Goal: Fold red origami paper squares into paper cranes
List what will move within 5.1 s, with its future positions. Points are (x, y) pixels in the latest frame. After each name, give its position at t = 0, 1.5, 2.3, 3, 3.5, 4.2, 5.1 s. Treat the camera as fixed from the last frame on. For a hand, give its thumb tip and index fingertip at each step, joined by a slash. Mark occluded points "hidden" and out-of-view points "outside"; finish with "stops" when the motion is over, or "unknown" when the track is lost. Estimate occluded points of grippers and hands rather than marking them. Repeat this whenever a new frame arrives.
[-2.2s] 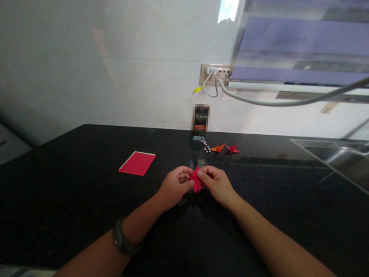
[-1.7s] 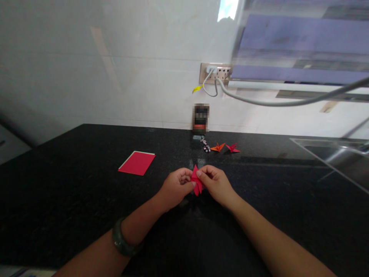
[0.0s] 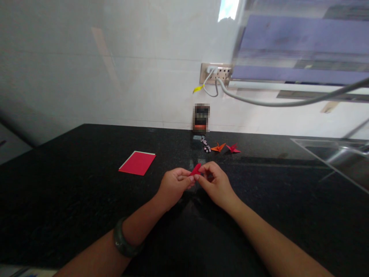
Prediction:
left hand: (197, 177)/(193, 177) (196, 177)/(193, 175) (195, 177)/(194, 175) (197, 178)/(196, 171) (197, 177)/(195, 173) (194, 176)/(193, 175) (193, 173)/(194, 168)
right hand: (198, 176)/(200, 174) (199, 174)/(200, 172) (196, 177)/(194, 178) (198, 178)/(195, 172) (196, 179)/(194, 175) (196, 177)/(196, 181) (199, 174)/(196, 182)

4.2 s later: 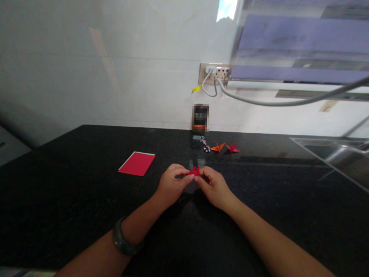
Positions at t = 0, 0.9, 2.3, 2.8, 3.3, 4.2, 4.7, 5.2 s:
red paper crane: (195, 172) (194, 172) (191, 182) (192, 184) (191, 184) (190, 182) (189, 179) (192, 180)
left hand: (193, 176)/(192, 175) (192, 173)/(193, 168) (195, 174)/(196, 183) (198, 179)/(197, 184) (198, 179)/(196, 182) (195, 176)/(195, 180) (194, 174)/(191, 180) (195, 176)/(194, 171)
right hand: (196, 177)/(195, 181) (198, 174)/(196, 182) (196, 175)/(194, 179) (199, 181)/(195, 179) (198, 179)/(197, 180) (199, 182)/(195, 184) (198, 184)/(195, 186) (198, 170)/(197, 177)

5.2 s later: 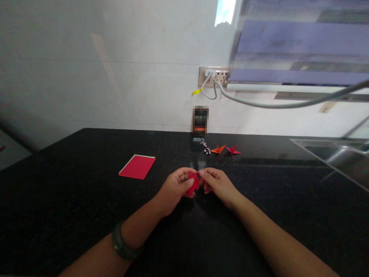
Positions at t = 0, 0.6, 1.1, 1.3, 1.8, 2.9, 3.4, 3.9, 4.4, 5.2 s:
red paper crane: (193, 183) (198, 187) (202, 178) (200, 181) (203, 175) (202, 175) (200, 179) (200, 181) (198, 183) (198, 179)
left hand: (196, 179)/(195, 174) (200, 184)/(194, 184) (197, 181)/(192, 176) (200, 183)/(192, 180) (200, 184)/(196, 191) (198, 182)/(198, 187) (199, 183)/(196, 185) (195, 182)/(196, 185) (197, 186)/(196, 188) (198, 182)/(199, 186)
right hand: (199, 172)/(199, 179) (199, 174)/(201, 181) (206, 168)/(206, 174) (204, 171)/(204, 177) (211, 165)/(210, 171) (209, 166)/(209, 171) (204, 172)/(204, 173) (207, 180)/(199, 180) (199, 182)/(202, 184) (200, 177)/(199, 182)

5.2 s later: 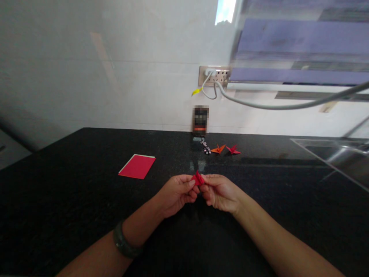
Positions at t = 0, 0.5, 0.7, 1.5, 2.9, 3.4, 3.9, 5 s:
red paper crane: (198, 179) (199, 175) (198, 174) (198, 173) (224, 164) (233, 156) stops
left hand: (198, 182)/(199, 186) (196, 178)/(198, 179) (195, 178)/(198, 179) (194, 175)/(197, 180) (218, 165)/(217, 168) unknown
right hand: (200, 177)/(199, 182) (202, 173)/(200, 178) (201, 173)/(198, 176) (201, 173)/(197, 175) (228, 162)/(233, 169) (240, 154)/(239, 156) (241, 153)/(241, 154) (191, 171)/(191, 175)

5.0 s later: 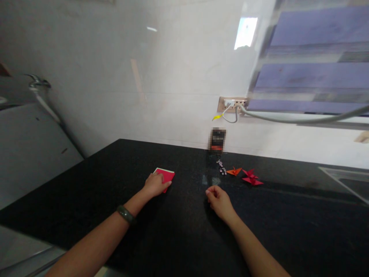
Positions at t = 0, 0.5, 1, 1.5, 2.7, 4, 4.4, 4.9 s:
red origami paper sheet: (165, 178) (162, 172) (208, 193) (206, 204) (215, 203) (215, 209) stops
left hand: (171, 181)/(163, 182) (160, 176)/(160, 181) (205, 206)/(206, 207) (202, 192)/(201, 184) (210, 203)/(211, 190) (213, 208)/(213, 217) (213, 209)/(214, 217) (213, 209)/(213, 220)
right hand: (207, 191)/(208, 195) (207, 192)/(208, 196) (215, 186)/(214, 192) (216, 215)/(213, 217) (221, 200)/(222, 202) (220, 199)/(226, 207) stops

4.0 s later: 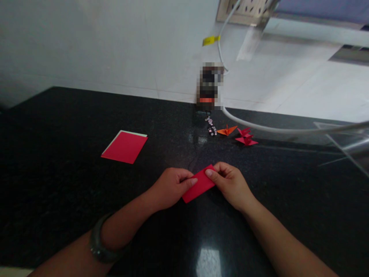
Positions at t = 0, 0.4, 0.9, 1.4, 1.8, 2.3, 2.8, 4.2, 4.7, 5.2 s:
red origami paper sheet: (199, 183) (200, 184) (200, 185) (201, 189) (200, 190) (202, 181) (198, 175) (199, 182) (191, 174) (193, 187)
left hand: (196, 181)/(197, 189) (196, 182)/(197, 189) (197, 182)/(196, 193) (200, 190)/(201, 190) (197, 185)/(197, 191) (198, 180)/(198, 185) (195, 174)/(195, 180) (181, 161)/(184, 162) (180, 157)/(180, 160) (189, 163)/(190, 166)
right hand: (207, 170)/(213, 178) (208, 167)/(213, 178) (208, 168)/(212, 178) (206, 171)/(211, 179) (206, 173)/(211, 180) (202, 181)/(200, 179) (201, 178)/(205, 184) (210, 179)/(207, 184) (215, 175)/(212, 180) (209, 188)/(197, 189)

